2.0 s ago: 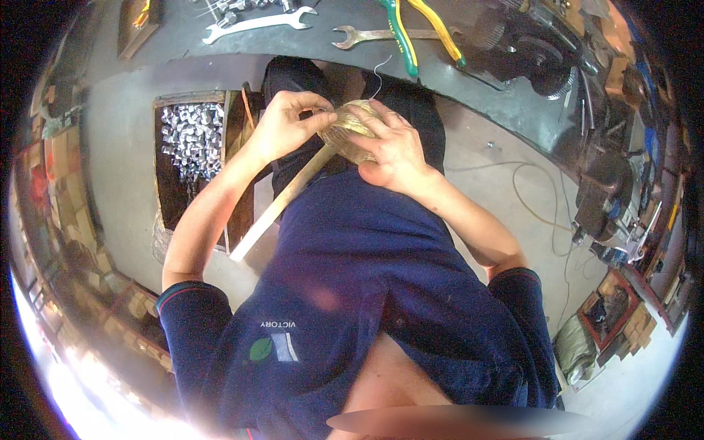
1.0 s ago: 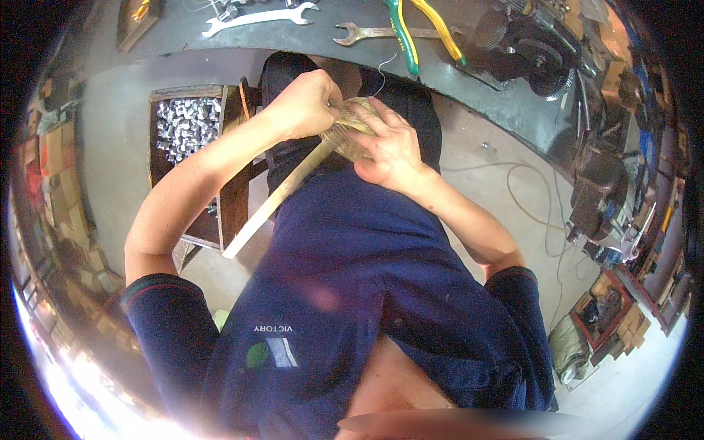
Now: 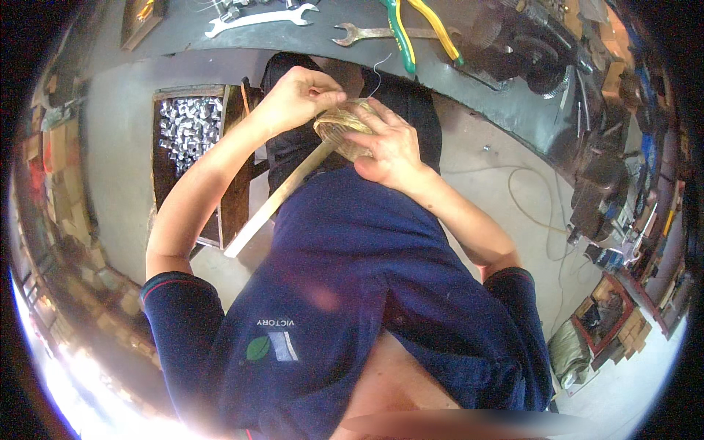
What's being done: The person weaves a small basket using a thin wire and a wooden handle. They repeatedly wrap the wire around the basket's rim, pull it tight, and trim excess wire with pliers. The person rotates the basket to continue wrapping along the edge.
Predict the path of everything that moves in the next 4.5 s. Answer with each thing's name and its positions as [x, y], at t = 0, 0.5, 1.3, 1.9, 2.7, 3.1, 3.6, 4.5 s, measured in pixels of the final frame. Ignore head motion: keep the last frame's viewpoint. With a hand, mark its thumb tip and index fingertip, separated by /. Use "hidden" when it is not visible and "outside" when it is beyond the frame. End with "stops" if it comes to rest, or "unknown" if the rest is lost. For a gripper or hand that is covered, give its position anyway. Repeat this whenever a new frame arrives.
small woven bamboo basket with long handle: [345, 130] [349, 132] [355, 132] [357, 132] [357, 133] [358, 133] [359, 132] [366, 138]
thin metal wire: [377, 77] [384, 74] [388, 73] [388, 73] [379, 68] [387, 69] [384, 65] [362, 110]
left hand: [342, 100]/[340, 98] [345, 109]/[344, 105] [346, 112]/[356, 107] [343, 109]/[353, 107] [341, 124]/[348, 126] [349, 129]/[348, 131] [352, 124]/[353, 118] [348, 150]/[348, 146]
right hand: [362, 157]/[349, 136] [365, 153]/[352, 130] [370, 142]/[364, 128] [371, 140]/[363, 129] [375, 132]/[357, 117] [364, 139]/[354, 125] [366, 135]/[356, 120] [342, 80]/[336, 81]

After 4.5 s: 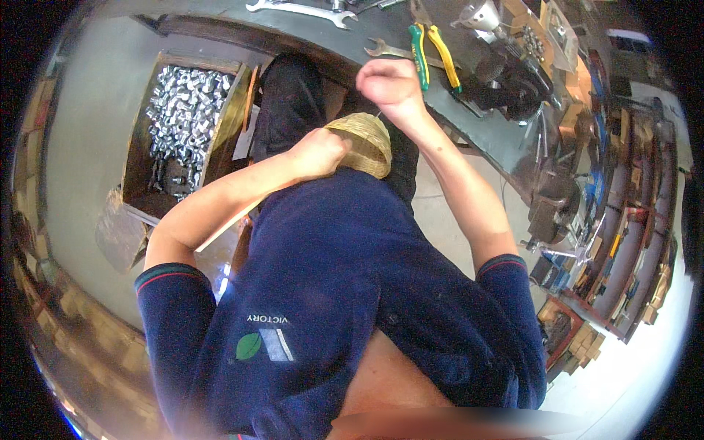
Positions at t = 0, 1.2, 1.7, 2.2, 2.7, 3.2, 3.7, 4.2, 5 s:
small woven bamboo basket with long handle: [359, 145] [357, 137] [357, 136] [356, 131] [356, 130] [358, 130] [357, 130] [354, 130] [350, 126]
thin metal wire: [377, 113] [380, 95] [373, 92] [363, 127] [361, 127] [362, 127] [365, 127] [359, 124] [356, 120]
left hand: [339, 154]/[340, 151] [348, 112]/[352, 99] [353, 110]/[354, 100] [354, 110]/[351, 98] [353, 111]/[349, 100] [352, 111]/[348, 100] [351, 114]/[346, 104] [346, 115]/[346, 101] [347, 133]/[352, 126]
right hand: [368, 83]/[360, 84] [395, 73]/[384, 72] [401, 113]/[373, 88] [363, 178]/[359, 168] [356, 179]/[353, 171] [353, 179]/[343, 168] [365, 158]/[350, 143] [348, 157]/[351, 139] [343, 160]/[346, 146]

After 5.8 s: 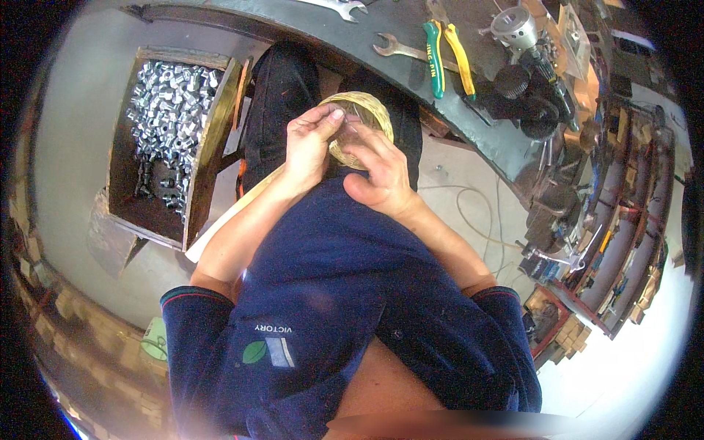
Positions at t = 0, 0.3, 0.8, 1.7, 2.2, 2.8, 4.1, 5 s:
left hand: [335, 110]/[344, 106] [347, 119]/[350, 114] [356, 122]/[363, 124] [356, 128]/[360, 125] [349, 130]/[359, 134] [350, 131]/[357, 139] [352, 123]/[358, 131] [355, 120]/[363, 125]
right hand: [352, 175]/[351, 151] [357, 155]/[348, 132] [373, 170]/[362, 148] [375, 174]/[372, 159] [372, 169]/[372, 152] [378, 162]/[368, 133] [377, 169]/[369, 134] [377, 171]/[368, 136]

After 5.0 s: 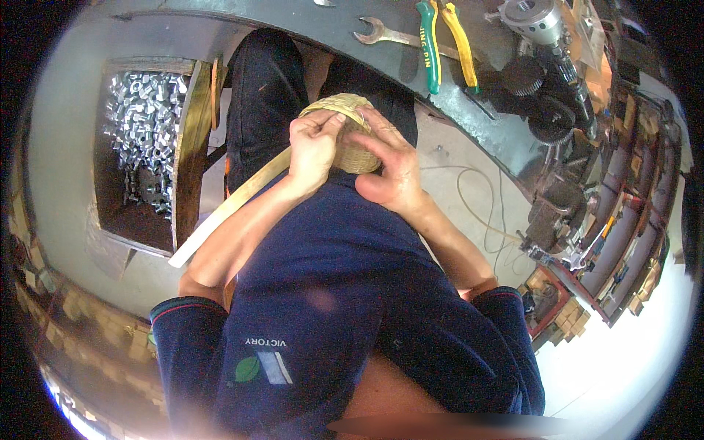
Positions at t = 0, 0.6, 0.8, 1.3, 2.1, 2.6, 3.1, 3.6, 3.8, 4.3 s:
small woven bamboo basket with long handle: [344, 134] [343, 134] [344, 133] [346, 135] [322, 117] [319, 103] [330, 103] [330, 105] [332, 107] [341, 104]
green and yellow pliers: [441, 27] [441, 27] [441, 27] [441, 27] [426, 24] [392, 142] [423, 163] [422, 159] [423, 165] [440, 179]
thin metal wire: hidden hidden hidden hidden hidden hidden [351, 119] [345, 129] [345, 130] [370, 129]
left hand: [341, 113]/[351, 118] [336, 113]/[344, 111] [340, 113]/[346, 111] [339, 96]/[350, 98] [328, 102]/[335, 117] [319, 105]/[328, 124] [340, 121]/[344, 129] [344, 130]/[348, 122] [346, 131]/[350, 120] [358, 126]/[354, 104]
right hand: [366, 170]/[354, 133] [367, 157]/[359, 99] [369, 161]/[357, 107] [366, 157]/[356, 103] [422, 51]/[419, 49] [491, 167]/[404, 165] [490, 146]/[430, 176] [483, 128]/[439, 174] [465, 134]/[453, 185] [458, 183]/[460, 200]

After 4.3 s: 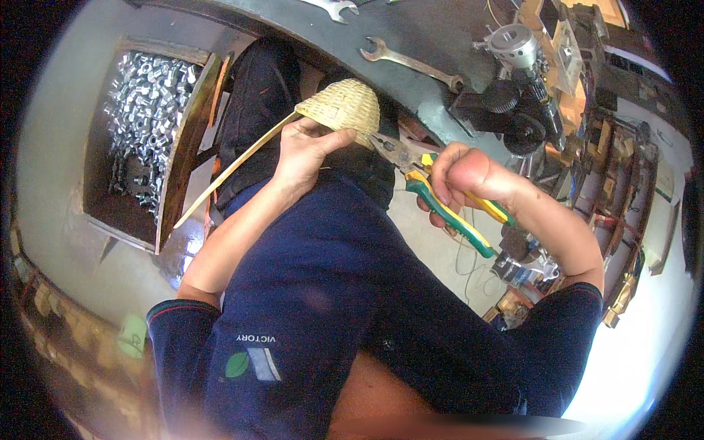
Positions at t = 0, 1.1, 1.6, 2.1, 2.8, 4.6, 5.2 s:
green and yellow pliers: [427, 180] [424, 248] [421, 266] [436, 249] [407, 198] [397, 186] [397, 188]
thin metal wire: [366, 135] [374, 166] [377, 176] [362, 167] [340, 168] hidden hidden
left hand: [353, 135]/[349, 115] [359, 128]/[357, 116] [359, 129]/[358, 117] [359, 120]/[366, 116] [353, 125]/[357, 126] [342, 119]/[352, 114] [324, 110]/[318, 107]
right hand: [442, 186]/[443, 202] [434, 287]/[435, 283] [420, 309]/[421, 298] [439, 285]/[427, 284] [401, 215]/[379, 213] [400, 211]/[393, 209] [402, 214]/[396, 211]

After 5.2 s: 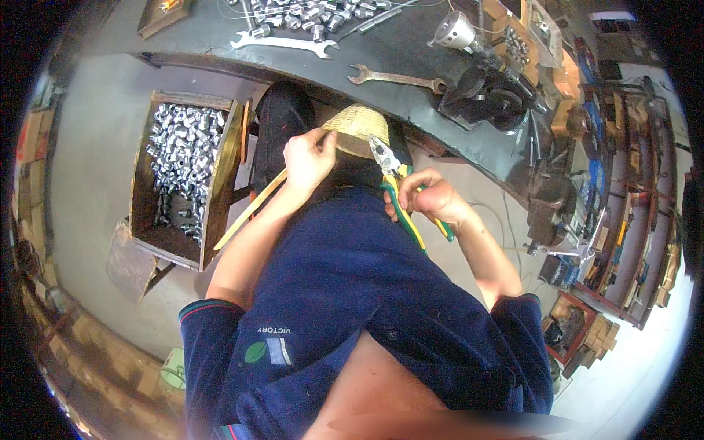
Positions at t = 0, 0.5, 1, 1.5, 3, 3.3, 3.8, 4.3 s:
green and yellow pliers: [399, 183] [399, 182] [402, 184] [394, 178] [410, 149] [414, 78] [399, 68] [399, 68]
thin metal wire: hidden hidden [351, 179] [332, 174] [332, 173] [323, 173] [330, 174] [338, 175]
left hand: [334, 134]/[329, 134] [353, 147]/[353, 158] [349, 139]/[358, 152] [350, 134]/[356, 151] [355, 145]/[358, 144] [353, 142]/[357, 143] [347, 148]/[357, 148] [350, 147]/[355, 148]
right hand: [413, 208]/[406, 206] [400, 207]/[393, 207] [403, 211]/[391, 209] [391, 212]/[383, 207] [411, 170]/[397, 171] [395, 103]/[404, 98] [361, 160]/[340, 150] [360, 153]/[352, 155]

